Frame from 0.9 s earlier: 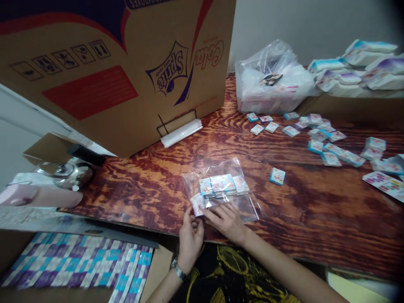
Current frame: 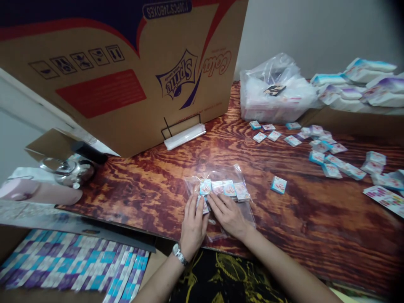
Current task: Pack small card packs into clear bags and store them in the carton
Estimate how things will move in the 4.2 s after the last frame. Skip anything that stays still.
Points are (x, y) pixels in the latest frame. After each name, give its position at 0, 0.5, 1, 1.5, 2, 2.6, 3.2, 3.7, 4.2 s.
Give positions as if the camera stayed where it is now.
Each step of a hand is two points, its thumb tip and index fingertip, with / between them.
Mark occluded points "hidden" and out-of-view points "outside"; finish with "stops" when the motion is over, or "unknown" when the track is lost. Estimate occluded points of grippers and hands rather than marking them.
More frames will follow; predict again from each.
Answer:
small card pack: (203, 205) (202, 204) (204, 206) (203, 204) (201, 201) (200, 201) (196, 190) stops
left hand: (205, 214)/(204, 197) (203, 214)/(207, 199) (209, 210)/(205, 197) (209, 208)/(203, 195) (202, 208)/(197, 191) (197, 215)/(188, 198) (197, 216)/(190, 199) (242, 222)/(254, 214) (239, 198)/(248, 189)
right hand: (215, 209)/(208, 199) (214, 204)/(207, 196) (210, 199)/(205, 193) (212, 200)/(206, 197) (209, 207)/(205, 195) (207, 207)/(201, 199) (210, 201)/(200, 192) (243, 227)/(239, 225) (241, 230)/(235, 223)

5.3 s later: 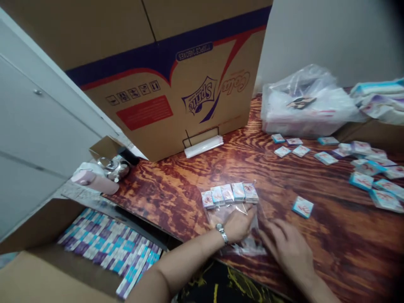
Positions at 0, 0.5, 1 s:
left hand: (249, 226)/(260, 210) (255, 211)/(265, 202) (237, 236)/(248, 226)
right hand: (260, 231)/(262, 222) (271, 218)/(269, 222) (256, 232)/(251, 222)

